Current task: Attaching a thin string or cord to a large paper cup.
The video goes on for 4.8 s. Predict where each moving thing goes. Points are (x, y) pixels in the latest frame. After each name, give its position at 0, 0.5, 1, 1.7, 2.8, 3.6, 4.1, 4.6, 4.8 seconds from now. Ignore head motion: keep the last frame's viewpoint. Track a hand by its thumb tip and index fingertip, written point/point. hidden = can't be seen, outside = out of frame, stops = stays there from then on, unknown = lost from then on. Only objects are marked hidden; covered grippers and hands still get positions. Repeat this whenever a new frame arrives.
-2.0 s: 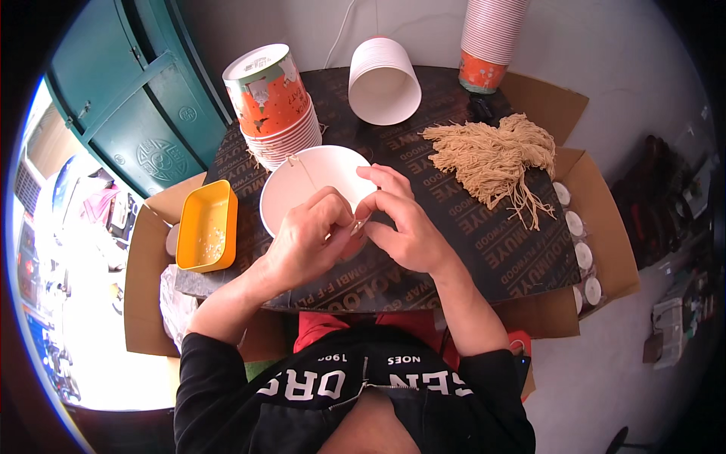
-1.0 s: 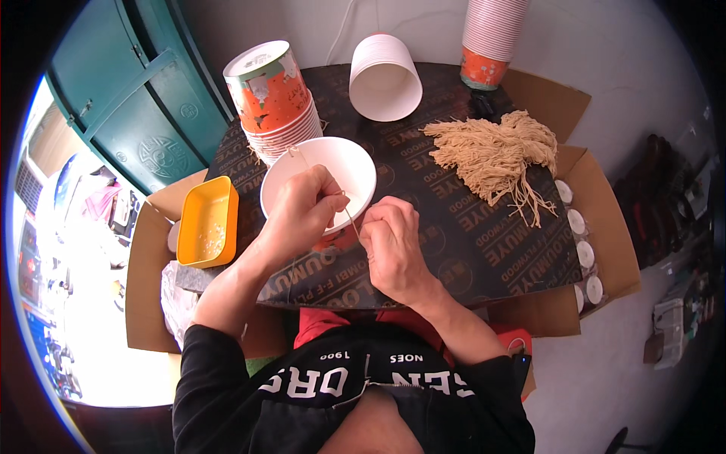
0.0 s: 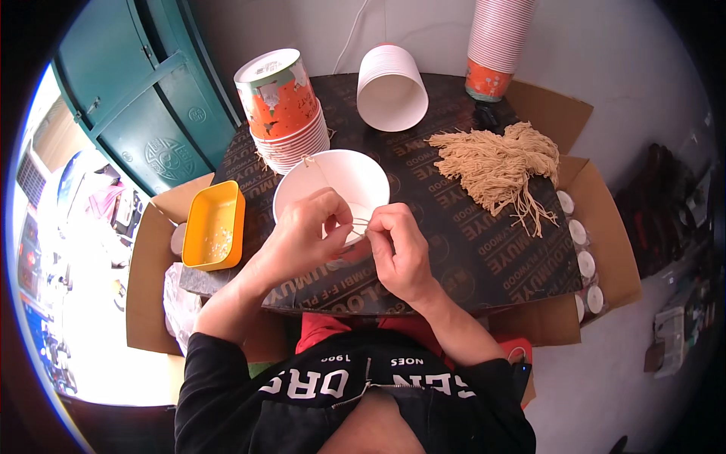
large orange paper cup: (332, 204) (333, 207) (331, 204) (335, 204) (335, 206) (338, 201) (306, 182) (172, 105) (194, 87)
thin tan string: (358, 222) (363, 226) (361, 224) (365, 228) (378, 215) (382, 202) (346, 148) hidden hidden
left hand: (346, 230)/(340, 224) (348, 247)/(348, 241) (355, 246)/(353, 239) (354, 238)/(353, 232) (355, 242)/(350, 242) (300, 197)/(280, 182) (241, 159)/(233, 161) (210, 72)/(209, 77) (239, 58)/(237, 64)
right hand: (369, 230)/(374, 227) (371, 237)/(379, 229) (371, 234)/(371, 226) (373, 239)/(371, 235) (397, 225)/(401, 226) (388, 239)/(391, 239) (407, 247)/(408, 223) (446, 232)/(441, 227) (444, 236)/(438, 233)

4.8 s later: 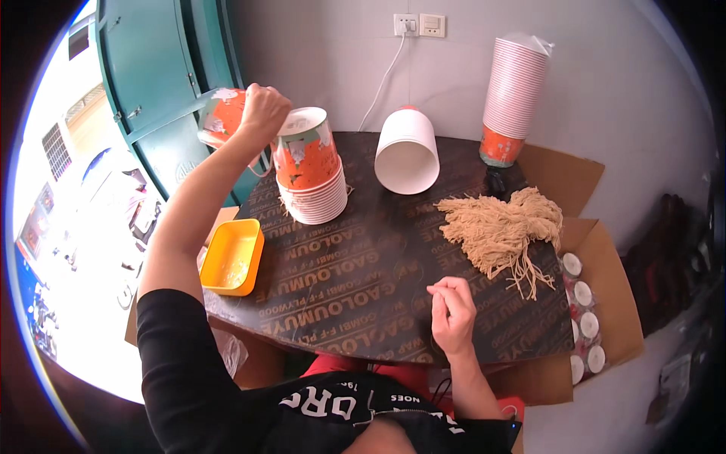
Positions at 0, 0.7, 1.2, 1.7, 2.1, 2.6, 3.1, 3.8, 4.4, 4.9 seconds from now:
large orange paper cup: (235, 127) (294, 125) (303, 130) (309, 145) stops
large orange paper cup: (407, 166) (407, 166) (407, 166) (407, 166) (407, 166) (404, 168) (402, 195) (396, 207) (374, 255) (368, 254)
short stack of nested paper cups: (407, 134) (407, 134) (407, 134) (407, 134) (407, 134) (400, 132) (399, 149) (404, 163) stops
left hand: (277, 107)/(274, 112) (318, 105)/(313, 80) (320, 130)/(322, 102) (319, 134)/(313, 123) (359, 178)/(354, 172) (379, 168)/(364, 147) (368, 190)/(366, 173) (361, 200)/(359, 188) (332, 227)/(331, 219) (285, 269)/(296, 264)
right hand: (440, 294)/(435, 291) (434, 299)/(429, 296) (422, 297)/(417, 297) (415, 297)/(411, 298) (420, 242)/(422, 235) (430, 176)/(445, 157) (434, 197)/(442, 180) (433, 212)/(439, 213) (425, 240)/(429, 260) (522, 298)/(523, 299)

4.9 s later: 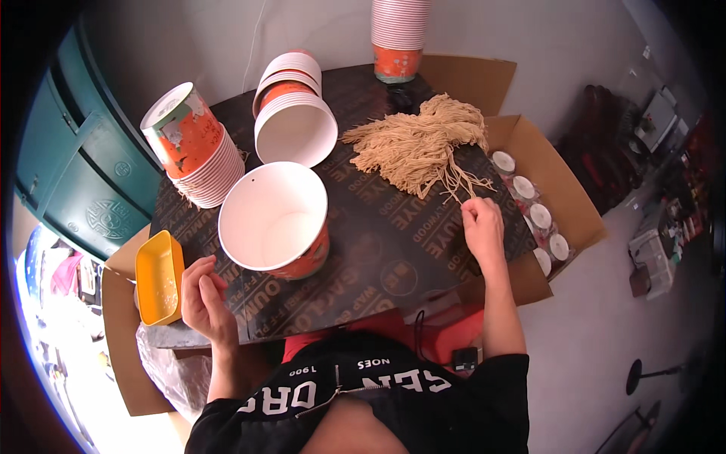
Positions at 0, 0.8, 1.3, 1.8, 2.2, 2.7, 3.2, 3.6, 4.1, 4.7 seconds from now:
large orange paper cup: (276, 221) (276, 221) (276, 221) (276, 221) (276, 221) (271, 233) (273, 233) (274, 233) (263, 231) (259, 235)
thin tan string: (457, 196) (400, 234) (385, 273) (386, 275) (387, 272) (391, 268) (391, 269) (389, 271) stops
left hand: (203, 275)/(211, 265) (243, 296)/(253, 290) (292, 309)/(289, 311) (295, 301)/(296, 310) (274, 293)/(272, 287) (271, 286)/(272, 278) (284, 261)/(290, 252) (298, 267)/(307, 258) (289, 250)/(287, 253) (291, 240)/(292, 249)
right hand: (463, 209)/(464, 210) (356, 318)/(360, 316) (320, 295)/(309, 296) (312, 304)/(310, 298) (313, 289)/(316, 290) (322, 271)/(329, 275) (318, 273)/(326, 277) (316, 271)/(324, 275) (320, 272)/(322, 270) (315, 264)/(317, 265)

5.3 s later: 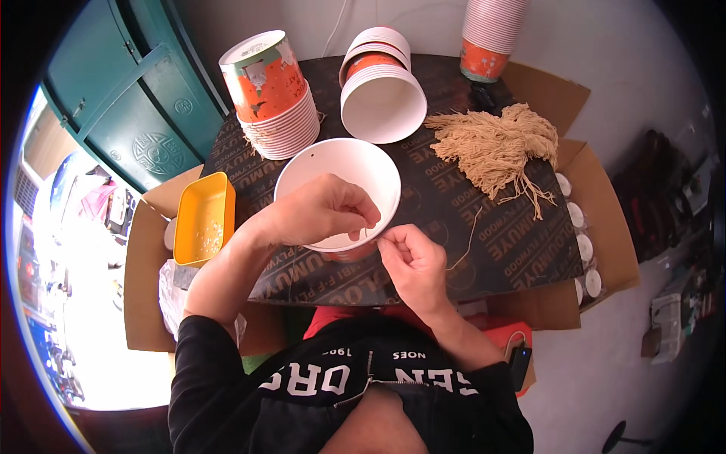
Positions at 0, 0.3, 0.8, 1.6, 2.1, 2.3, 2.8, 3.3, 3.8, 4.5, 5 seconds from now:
thin tan string: (453, 267) (449, 268) (444, 271) (448, 269) (444, 271) (448, 269) (446, 270) (449, 269) (454, 261) (458, 258) (398, 232)
left hand: (360, 228)/(371, 224) (357, 243)/(363, 241) (360, 245)/(356, 245) (351, 199)/(354, 198) (356, 235)/(362, 232) (359, 233)/(359, 231) (359, 233)/(358, 238) (362, 232)/(360, 233) (334, 200)/(354, 187) (355, 233)/(358, 233) (330, 223)/(332, 229)
right hand: (380, 243)/(382, 244) (373, 248)/(379, 249) (368, 252)/(377, 252) (391, 240)/(396, 220) (377, 239)/(381, 226) (382, 238)/(387, 222) (375, 241)/(380, 238) (378, 237)/(383, 236) (387, 228)/(387, 228) (389, 229)/(391, 232) (413, 233)/(412, 236)

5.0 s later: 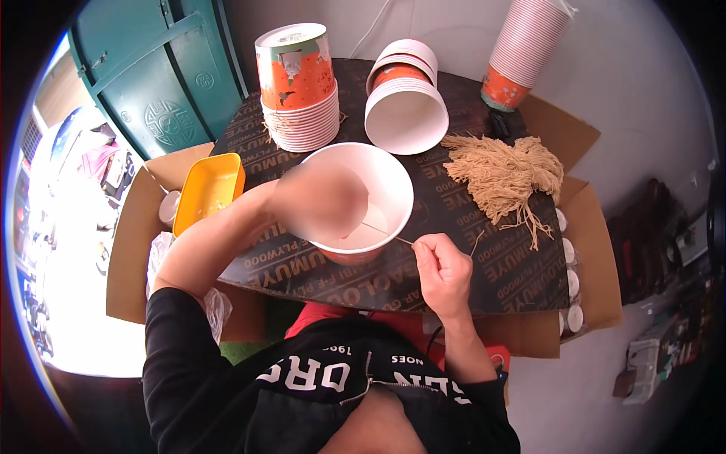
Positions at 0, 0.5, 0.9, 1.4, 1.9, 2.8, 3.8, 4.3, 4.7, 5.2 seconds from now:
thin tan string: (406, 242) (421, 241) (426, 249) (424, 234) (404, 199) (409, 202) (405, 203) (399, 213) (404, 215) (398, 220)
left hand: (341, 223)/(343, 229) (341, 227)/(339, 225) (361, 221)/(358, 230) (401, 218)/(399, 220) (406, 224)/(404, 224) (399, 221)/(393, 219) (392, 211)/(392, 205) (397, 214)/(392, 207) (381, 202)/(378, 205) (380, 199)/(379, 194)
right hand: (420, 245)/(419, 247) (442, 247)/(441, 251) (447, 255)/(445, 261) (444, 230)/(435, 241) (414, 196)/(409, 197) (408, 230)/(413, 228) (410, 205)/(403, 194) (407, 217)/(407, 209) (418, 230)/(420, 227) (412, 228)/(416, 224)

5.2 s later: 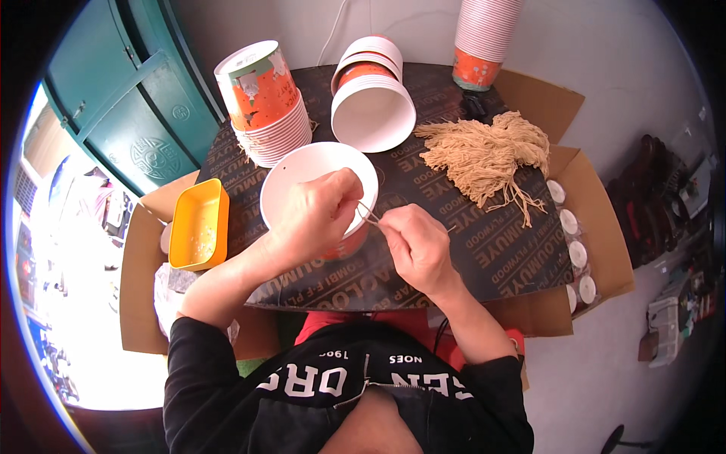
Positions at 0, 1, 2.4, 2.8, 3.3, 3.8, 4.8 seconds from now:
large orange paper cup: (320, 200) (318, 200) (315, 204) (330, 198) (337, 176) (375, 190) (318, 180)
thin tan string: (371, 219) (378, 222) (381, 213) (428, 176) (398, 243) (384, 227) (375, 225)
left hand: (350, 201)/(349, 197) (368, 217)/(363, 212) (338, 210)/(337, 216) (267, 196)/(288, 191) (356, 218)/(369, 195) (351, 242)/(371, 217) (334, 233)/(338, 209)
right hand: (386, 225)/(388, 221) (386, 208)/(369, 220) (417, 194)/(406, 207) (452, 167)/(444, 168) (435, 188)/(413, 183) (426, 163)/(406, 162) (438, 161)/(404, 162)

